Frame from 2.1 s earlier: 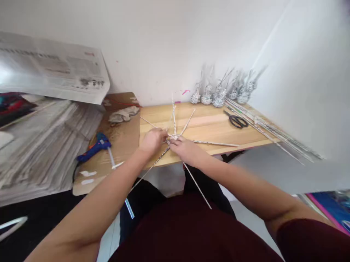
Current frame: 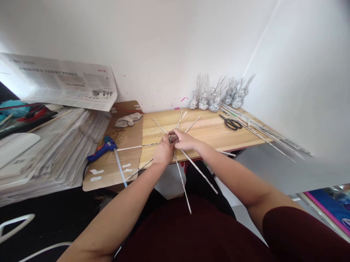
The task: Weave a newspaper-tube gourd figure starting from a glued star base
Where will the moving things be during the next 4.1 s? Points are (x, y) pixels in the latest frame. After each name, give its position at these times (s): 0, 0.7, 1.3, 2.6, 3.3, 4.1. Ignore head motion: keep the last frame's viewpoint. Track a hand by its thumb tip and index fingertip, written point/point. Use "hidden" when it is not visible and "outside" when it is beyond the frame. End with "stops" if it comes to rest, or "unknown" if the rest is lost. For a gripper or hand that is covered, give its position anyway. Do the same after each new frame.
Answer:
newspaper-tube star base: (173, 139) (178, 142) stops
left hand: (173, 143)/(168, 135) (175, 145)/(176, 141) (174, 145)/(178, 140) (174, 146)/(177, 139) (174, 145)/(177, 141) (174, 145)/(179, 137)
right hand: (175, 147)/(168, 136) (179, 127)/(181, 130) (178, 127)/(179, 128) (180, 132)/(178, 133) (183, 136)/(179, 136) (182, 137)/(181, 138)

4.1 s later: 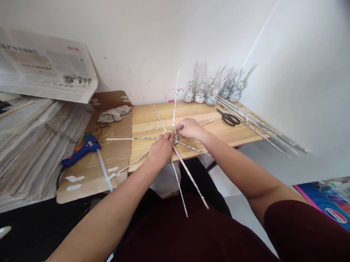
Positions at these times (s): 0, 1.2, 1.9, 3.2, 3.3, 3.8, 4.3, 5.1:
right hand: (178, 134)/(176, 134) (184, 141)/(182, 142) (186, 139)/(184, 141) (181, 149)/(179, 150) (183, 150)/(178, 151) (182, 152)/(179, 152) (176, 147)/(175, 150) (172, 148)/(174, 151)

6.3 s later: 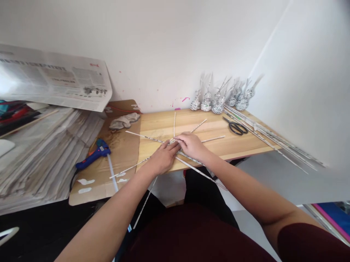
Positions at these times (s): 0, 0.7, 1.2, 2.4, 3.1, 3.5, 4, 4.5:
right hand: (179, 140)/(174, 140) (172, 137)/(169, 137) (171, 137)/(171, 138) (172, 137)/(172, 138) (166, 136)/(166, 138) (171, 138)/(171, 140) (171, 138)/(171, 139) (173, 137)/(173, 139)

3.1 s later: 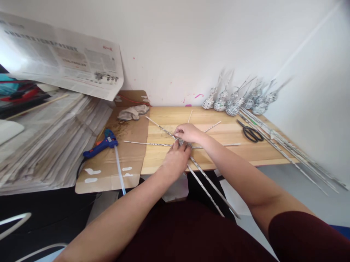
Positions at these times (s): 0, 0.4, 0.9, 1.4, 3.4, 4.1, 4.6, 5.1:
blue hot glue gun: (104, 144) (104, 144) (104, 144) (104, 144) (183, 18) (226, 116) (202, 131) (197, 133)
right hand: (175, 134)/(175, 135) (180, 137)/(180, 138) (180, 137)/(180, 137) (182, 135)/(182, 138) (153, 21)/(140, 39) (214, 122)/(212, 124) (197, 138)/(204, 146) (195, 139)/(198, 143)

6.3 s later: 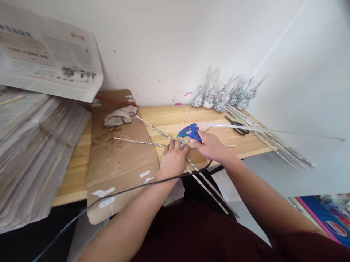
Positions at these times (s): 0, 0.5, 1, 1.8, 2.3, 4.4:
blue hot glue gun: (191, 132) (190, 133) (190, 133) (148, 138) (119, 146) (111, 176)
right hand: (191, 139)/(195, 141) (190, 140)/(193, 143) (190, 140)/(194, 141) (150, 138)/(148, 144) (118, 147)/(116, 152) (174, 178)/(173, 183)

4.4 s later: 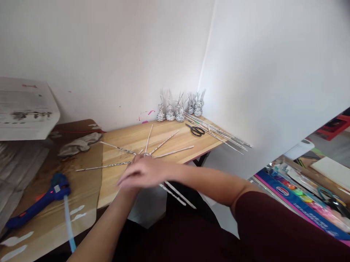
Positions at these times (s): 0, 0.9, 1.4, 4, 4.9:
single rolled newspaper tube: hidden hidden hidden (214, 132) (194, 120)
right hand: (124, 187)/(123, 192) (209, 131)/(208, 130) (209, 130)/(212, 129) (216, 135)/(216, 132) (181, 130)/(178, 131)

